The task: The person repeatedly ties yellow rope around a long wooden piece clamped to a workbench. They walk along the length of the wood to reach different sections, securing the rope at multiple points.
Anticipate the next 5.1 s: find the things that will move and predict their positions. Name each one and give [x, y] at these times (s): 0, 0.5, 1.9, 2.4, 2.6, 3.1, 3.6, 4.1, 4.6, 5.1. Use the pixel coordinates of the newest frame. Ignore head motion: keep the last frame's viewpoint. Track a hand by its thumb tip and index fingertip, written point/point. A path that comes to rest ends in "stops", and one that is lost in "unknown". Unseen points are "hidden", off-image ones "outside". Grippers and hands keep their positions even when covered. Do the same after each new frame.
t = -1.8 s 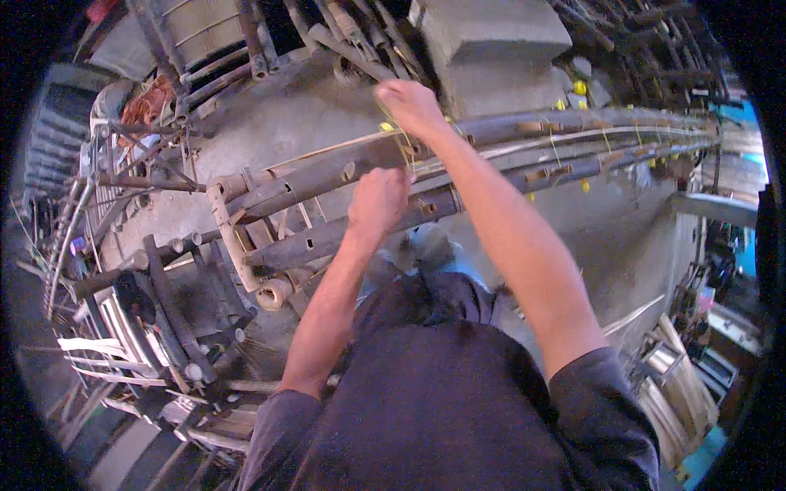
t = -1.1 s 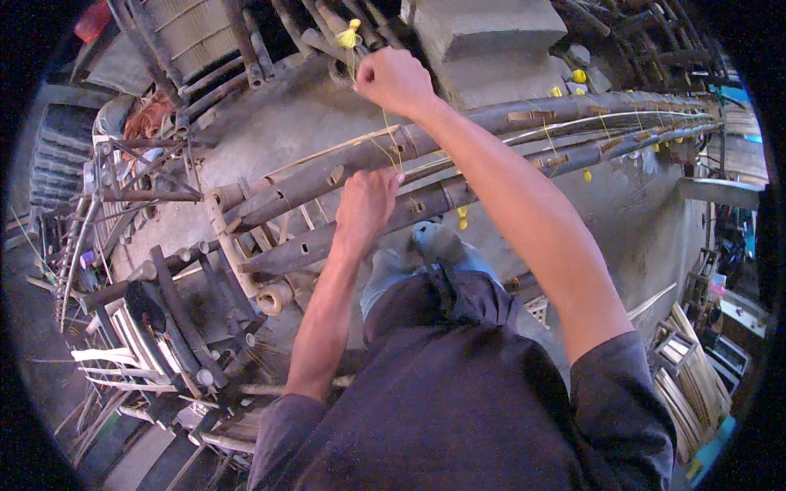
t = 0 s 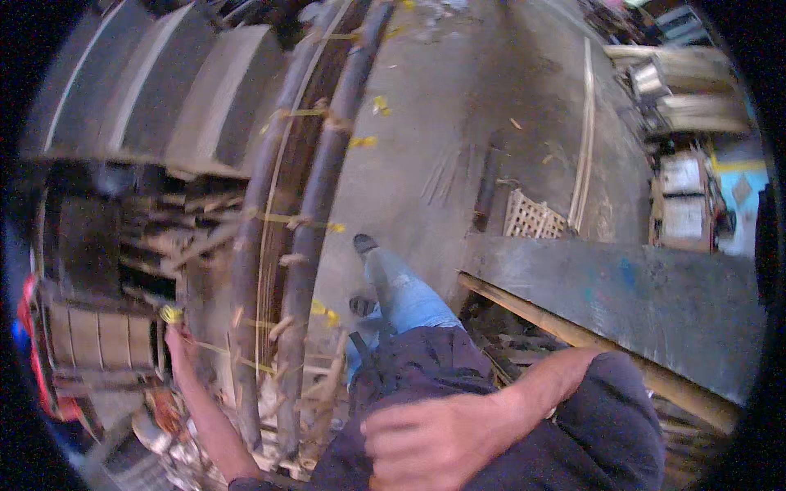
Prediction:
long thin bamboo strip: hidden [482, 96] [487, 81] [484, 77] [489, 69] [515, 50] [541, 43] outside outside [375, 1]
left hand: [173, 321]/[178, 321] [309, 97]/[284, 83] [409, 55]/[397, 46] [411, 54]/[399, 46] [412, 50]/[399, 44] [407, 62]/[391, 54] [479, 199]/[473, 199] [343, 281]/[343, 270] [303, 292]/[302, 277] [245, 325]/[249, 316]
right hand: [403, 481]/[389, 474] [445, 184]/[444, 186] [466, 144]/[467, 147] [452, 139]/[455, 142] [458, 137]/[459, 140] [488, 159]/[488, 161] [523, 27]/[523, 24] [377, 78]/[380, 72] [343, 85]/[342, 83] [378, 141]/[378, 136]

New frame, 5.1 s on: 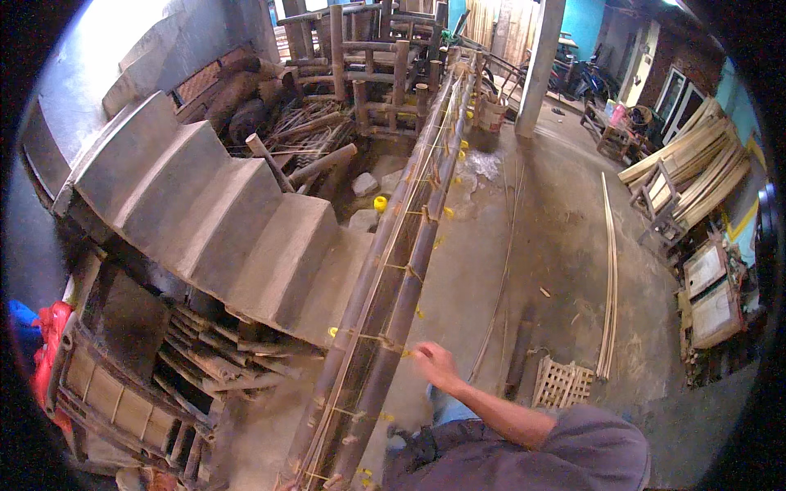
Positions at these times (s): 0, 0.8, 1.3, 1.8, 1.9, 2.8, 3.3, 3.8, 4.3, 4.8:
long thin bamboo strip: [391, 252] [391, 252] [391, 252] [391, 252] [435, 118] [457, 97] [453, 100] [448, 114] [456, 118] [456, 120]
yellow rope bundle: hidden hidden hidden hidden hidden hidden [476, 93] [476, 93] [466, 91] [457, 89]
yellow rope bundle: hidden hidden hidden hidden hidden hidden [443, 85] [443, 85] [443, 85] [478, 87]
left hand: [299, 477]/[301, 470] [499, 228]/[500, 224] [459, 105]/[459, 103] [456, 81]/[452, 82] [451, 87]/[448, 89] [466, 76]/[466, 83] [460, 82]/[459, 90] stops
right hand: [416, 353]/[416, 347] [489, 197]/[487, 199] [547, 273]/[549, 276] [490, 130]/[491, 132] [474, 93]/[472, 95] [474, 47]/[477, 50] [464, 62]/[465, 63] [496, 108]/[491, 110] [470, 67]/[468, 67] [468, 78]/[466, 81]

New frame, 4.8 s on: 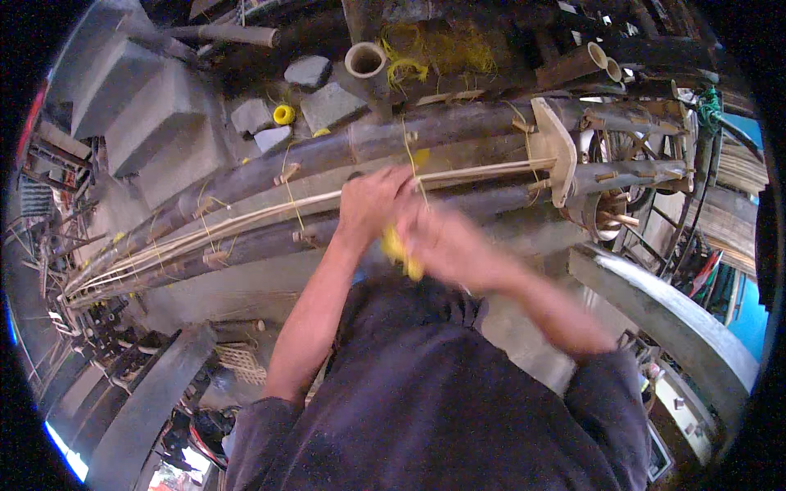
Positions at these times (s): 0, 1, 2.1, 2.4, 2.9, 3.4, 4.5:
long thin bamboo strip: [295, 204] [349, 198] [349, 198] [349, 198] [349, 198] [239, 210] [159, 250]
yellow rope bundle: [420, 158] hidden hidden hidden hidden [338, 121] [338, 121]
yellow rope bundle: hidden hidden [488, 82] [514, 88] hidden hidden [376, 109]
yellow rope bundle: hidden hidden [509, 265] [513, 226] hidden hidden hidden
yellow rope bundle: hidden hidden hidden hidden hidden [227, 157] [220, 275]
left hand: [411, 184]/[407, 178] [443, 90]/[435, 83] [539, 155]/[530, 164] [498, 68]/[494, 83] [265, 126]/[269, 121] [318, 203]/[314, 199] [199, 206]/[206, 192]
right hand: [399, 211]/[393, 205] [493, 255]/[499, 243] [488, 243]/[483, 235] [484, 254]/[472, 240] [331, 277]/[334, 251] [283, 120]/[299, 108] [237, 291]/[238, 287]

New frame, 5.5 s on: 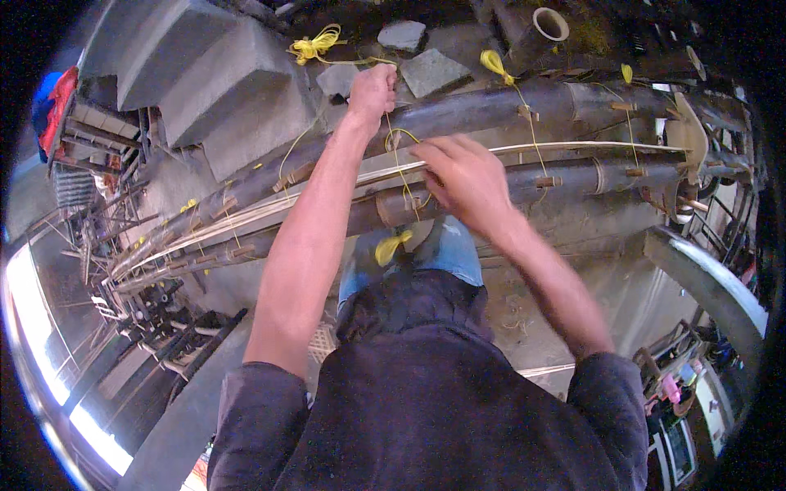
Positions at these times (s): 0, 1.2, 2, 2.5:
long thin bamboo strip: [276, 205] [276, 205] [276, 205] [240, 218]
yellow rope bundle: [314, 45] [479, 76] stops
yellow rope bundle: hidden hidden [308, 14] [259, 187]
left hand: [390, 66]/[392, 86] [322, 116]/[325, 114] [290, 58]/[301, 58] [299, 198]/[302, 186]
right hand: [435, 171]/[420, 155] [457, 130]/[468, 126] [447, 286]/[450, 279] [266, 250]/[270, 240]

